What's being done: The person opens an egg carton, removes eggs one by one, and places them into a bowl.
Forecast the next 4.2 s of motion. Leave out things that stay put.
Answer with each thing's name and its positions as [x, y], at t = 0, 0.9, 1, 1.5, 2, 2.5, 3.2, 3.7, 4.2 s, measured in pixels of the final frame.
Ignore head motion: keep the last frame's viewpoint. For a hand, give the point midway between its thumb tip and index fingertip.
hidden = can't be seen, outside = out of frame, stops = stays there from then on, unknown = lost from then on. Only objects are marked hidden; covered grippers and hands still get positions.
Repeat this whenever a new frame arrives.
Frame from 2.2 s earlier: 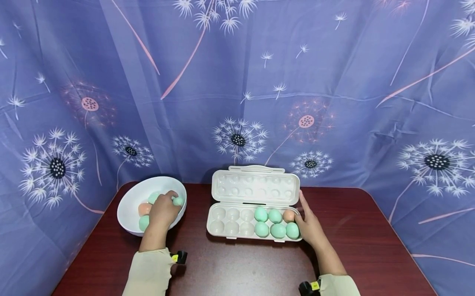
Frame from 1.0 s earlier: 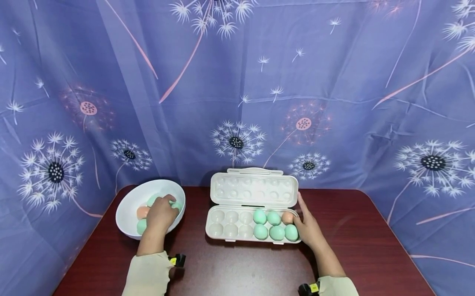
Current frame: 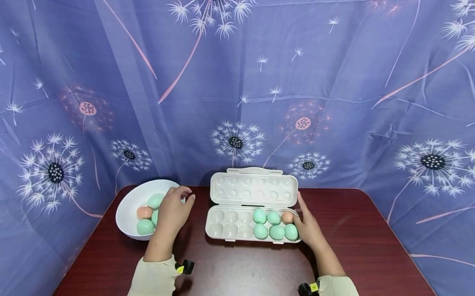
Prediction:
left hand: [194, 194] [249, 217] [254, 220] [265, 226] stops

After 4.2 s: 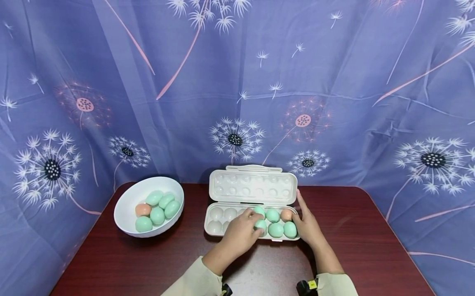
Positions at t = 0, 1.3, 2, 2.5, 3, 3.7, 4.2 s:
mint green egg: [260, 226] [251, 212] [236, 200] [225, 194] [214, 190] [197, 185] [187, 183]
left hand: [267, 224] [256, 211] [242, 199] [230, 193] [219, 187] [202, 182] [191, 180]

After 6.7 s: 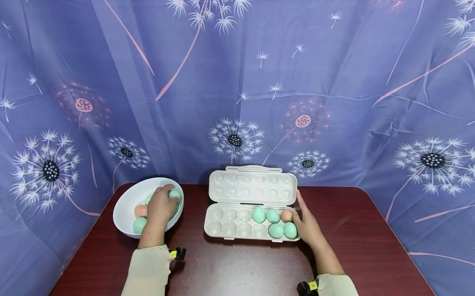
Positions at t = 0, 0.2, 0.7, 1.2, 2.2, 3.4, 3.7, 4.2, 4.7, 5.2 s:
left hand: [176, 191] [177, 193] [179, 197] [178, 196] [182, 184] [219, 190] [231, 195] [245, 203] [259, 210] [264, 214]

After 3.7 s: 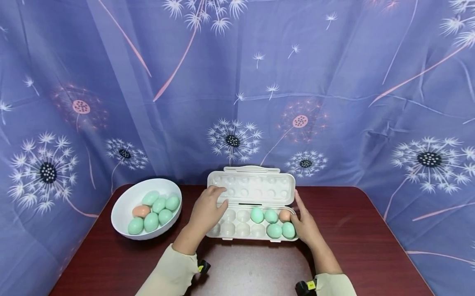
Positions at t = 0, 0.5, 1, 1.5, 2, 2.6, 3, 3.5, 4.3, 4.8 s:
left hand: [229, 195] [244, 204] [257, 210] [262, 214] stops

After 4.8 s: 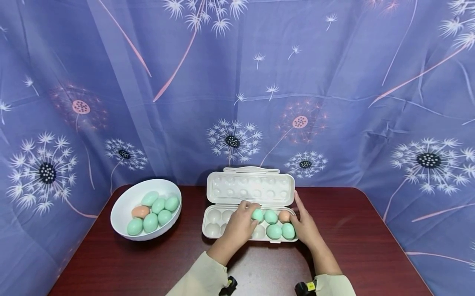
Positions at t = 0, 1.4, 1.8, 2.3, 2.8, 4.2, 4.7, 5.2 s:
mint green egg: [257, 215] [235, 202] [227, 200] [215, 195] [201, 190] [170, 189] [170, 193] [172, 196]
left hand: [262, 214] [239, 202] [231, 200] [219, 194] [206, 189] [174, 185] [174, 190] [175, 193]

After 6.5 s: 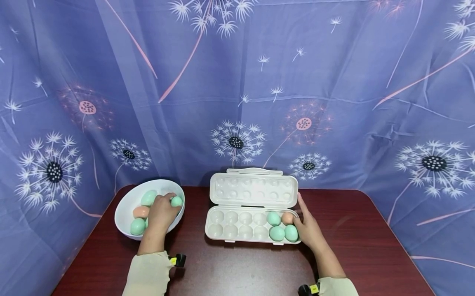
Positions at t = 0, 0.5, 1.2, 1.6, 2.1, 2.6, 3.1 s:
left hand: [178, 200] [178, 203] [178, 202] [178, 197] [181, 193] [186, 191] [193, 191]

